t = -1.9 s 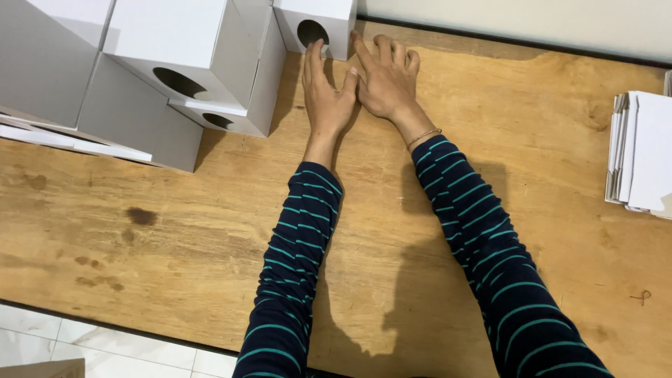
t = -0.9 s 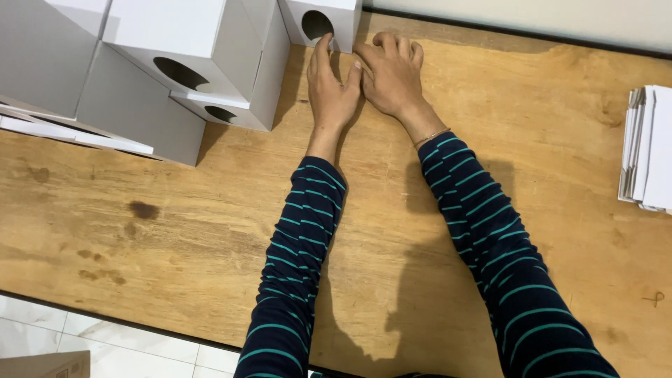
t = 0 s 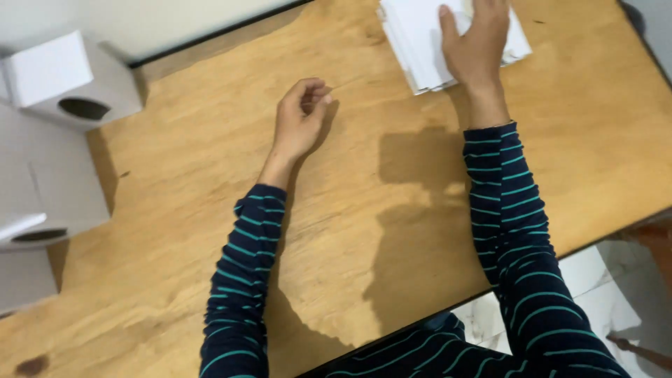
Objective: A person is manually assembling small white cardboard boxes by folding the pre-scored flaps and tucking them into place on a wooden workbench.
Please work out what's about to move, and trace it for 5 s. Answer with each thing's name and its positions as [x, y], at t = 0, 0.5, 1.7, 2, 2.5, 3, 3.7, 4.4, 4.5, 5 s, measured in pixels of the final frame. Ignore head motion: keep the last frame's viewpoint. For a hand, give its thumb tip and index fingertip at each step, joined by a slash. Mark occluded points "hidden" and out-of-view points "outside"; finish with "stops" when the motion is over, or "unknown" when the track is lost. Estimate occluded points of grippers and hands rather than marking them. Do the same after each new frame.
white cardboard box blank with oval window: [436, 31] [424, 24] [484, 12] [524, 43] [541, 69] [556, 82] [536, 82] [512, 90] stops
left hand: [329, 97]/[325, 85] [396, 74]/[380, 50] [439, 41]/outside [461, 82]/outside [476, 143]/[434, 42] [440, 123]/[443, 104] [391, 100]/[393, 112] [373, 97]/[372, 119] [373, 98]/[369, 125] [361, 96]/[352, 134]
right hand: [442, 10]/outside [454, 30]/[474, 13] [523, 27]/outside [596, 39]/outside [556, 122]/[656, 17] [590, 91]/outside [591, 94]/outside [568, 99]/[671, 55] [568, 100]/[671, 55] [576, 99]/[661, 57]

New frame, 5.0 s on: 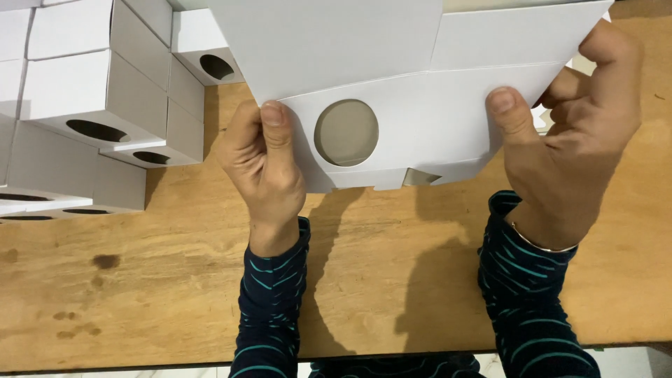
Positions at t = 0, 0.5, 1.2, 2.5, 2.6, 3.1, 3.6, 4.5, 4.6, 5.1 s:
white cardboard box blank with oval window: [412, 86] [411, 90] [407, 89] [418, 78] [411, 79] [415, 73] [404, 70] [398, 52] [387, 48] [413, 49]
left hand: [272, 107]/[281, 144] [269, 107]/[274, 154] [263, 109]/[282, 137] [293, 85]/[301, 111] [285, 85]/[292, 112] [292, 81]/[298, 114] [276, 83]/[284, 113] [277, 85]/[278, 125] [272, 86]/[274, 126] [292, 88]/[287, 128]
right hand: [494, 84]/[564, 33] [537, 71]/[541, 76] [548, 69]/[550, 89] [551, 38]/[542, 84] [533, 43]/[525, 82] [552, 42]/[553, 95] [534, 41]/[537, 96] [527, 38]/[533, 98] [517, 41]/[534, 104] [550, 39]/[552, 102]

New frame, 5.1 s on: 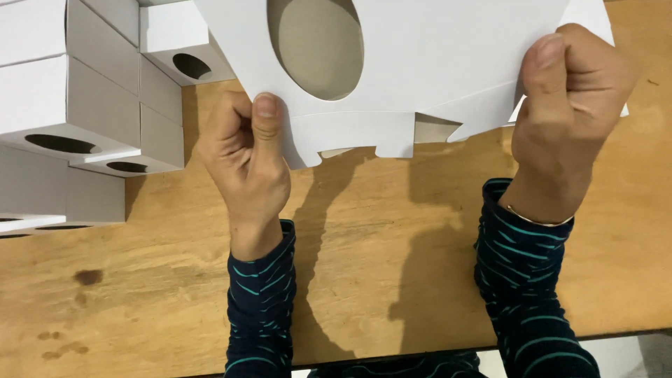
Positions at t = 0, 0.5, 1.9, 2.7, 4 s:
white cardboard box blank with oval window: [397, 47] [401, 55] [394, 96] [419, 80] [406, 55]
left hand: [265, 96]/[263, 138] [266, 99]/[261, 144] [240, 105]/[248, 156] [261, 109]/[273, 143] [249, 105]/[256, 157]
right hand: [545, 32]/[546, 100] [561, 37]/[554, 104] [549, 45]/[563, 115] [599, 41]/[579, 111] [580, 48]/[571, 119]

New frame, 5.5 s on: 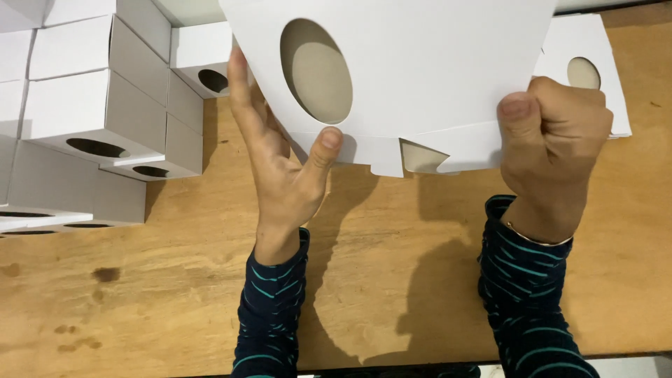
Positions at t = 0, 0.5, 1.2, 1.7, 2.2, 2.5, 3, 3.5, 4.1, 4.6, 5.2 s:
white cardboard box blank with oval window: [394, 68] [378, 90] [395, 110] [409, 137] [413, 127] [427, 114] [385, 117] [380, 109] [393, 88] [358, 87] [367, 96]
left hand: [332, 128]/[233, 57] [376, 182]/[317, 67] [375, 151]/[345, 149] [370, 137]/[349, 162] [260, 141]/[281, 76] [399, 227]/[366, 152] [351, 157]/[347, 152] [382, 171]/[372, 122] [405, 155]/[388, 144] [386, 138]/[380, 146] [390, 143]/[382, 147]
right hand: [511, 94]/[543, 146] [466, 109]/[497, 151] [442, 129]/[462, 90] [424, 241]/[401, 165] [425, 177]/[481, 74] [394, 153]/[512, 69] [382, 201]/[459, 96] [434, 163]/[459, 108] [445, 129]/[475, 91] [427, 132]/[425, 135] [413, 145]/[416, 130]

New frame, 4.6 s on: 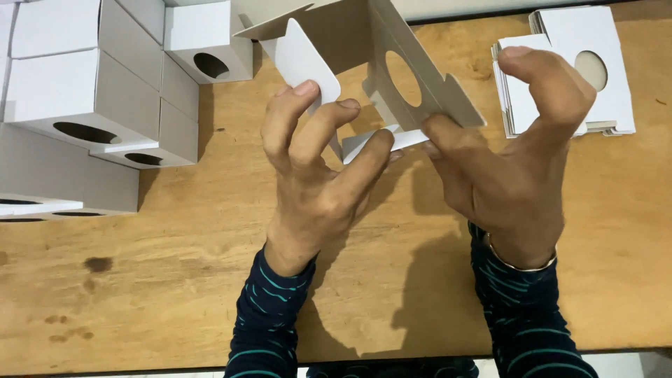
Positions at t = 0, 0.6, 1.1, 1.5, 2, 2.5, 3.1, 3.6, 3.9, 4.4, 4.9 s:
white cardboard box blank with oval window: [362, 73] [371, 84] [381, 81] [391, 81] [400, 82] [389, 87] [386, 89] [396, 81] [412, 86] [422, 78] [415, 67]
left hand: [391, 129]/[384, 137] [395, 134]/[385, 138] [392, 137]/[389, 137] [406, 147]/[395, 146] [402, 152]/[396, 142] [390, 144]/[390, 147] [390, 150]/[390, 149] [376, 144]/[382, 144] [385, 148]/[380, 142] [376, 132]/[373, 125] [370, 137]/[382, 135]
right hand: [434, 124]/[431, 126] [418, 137]/[421, 121] [426, 131]/[425, 134] [422, 137]/[420, 150] [427, 136]/[430, 143] [425, 137]/[430, 144] [425, 141]/[426, 149] [423, 138]/[424, 147] [434, 136]/[434, 149] [437, 123]/[438, 128] [413, 119]/[408, 135]

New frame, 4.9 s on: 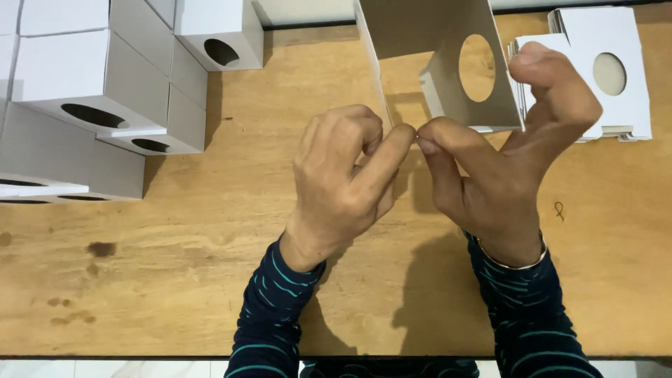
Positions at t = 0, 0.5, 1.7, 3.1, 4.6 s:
white cardboard box blank with oval window: [441, 61] [438, 63] [427, 70] [406, 70] [431, 67]
left hand: [389, 132]/[401, 131] [395, 133]/[402, 130] [395, 145]/[405, 141] [402, 139]/[414, 141] [397, 141]/[397, 137]
right hand: [435, 115]/[427, 131] [431, 123]/[427, 130] [443, 134]/[438, 137] [437, 134]/[435, 143] [449, 127]/[443, 137]

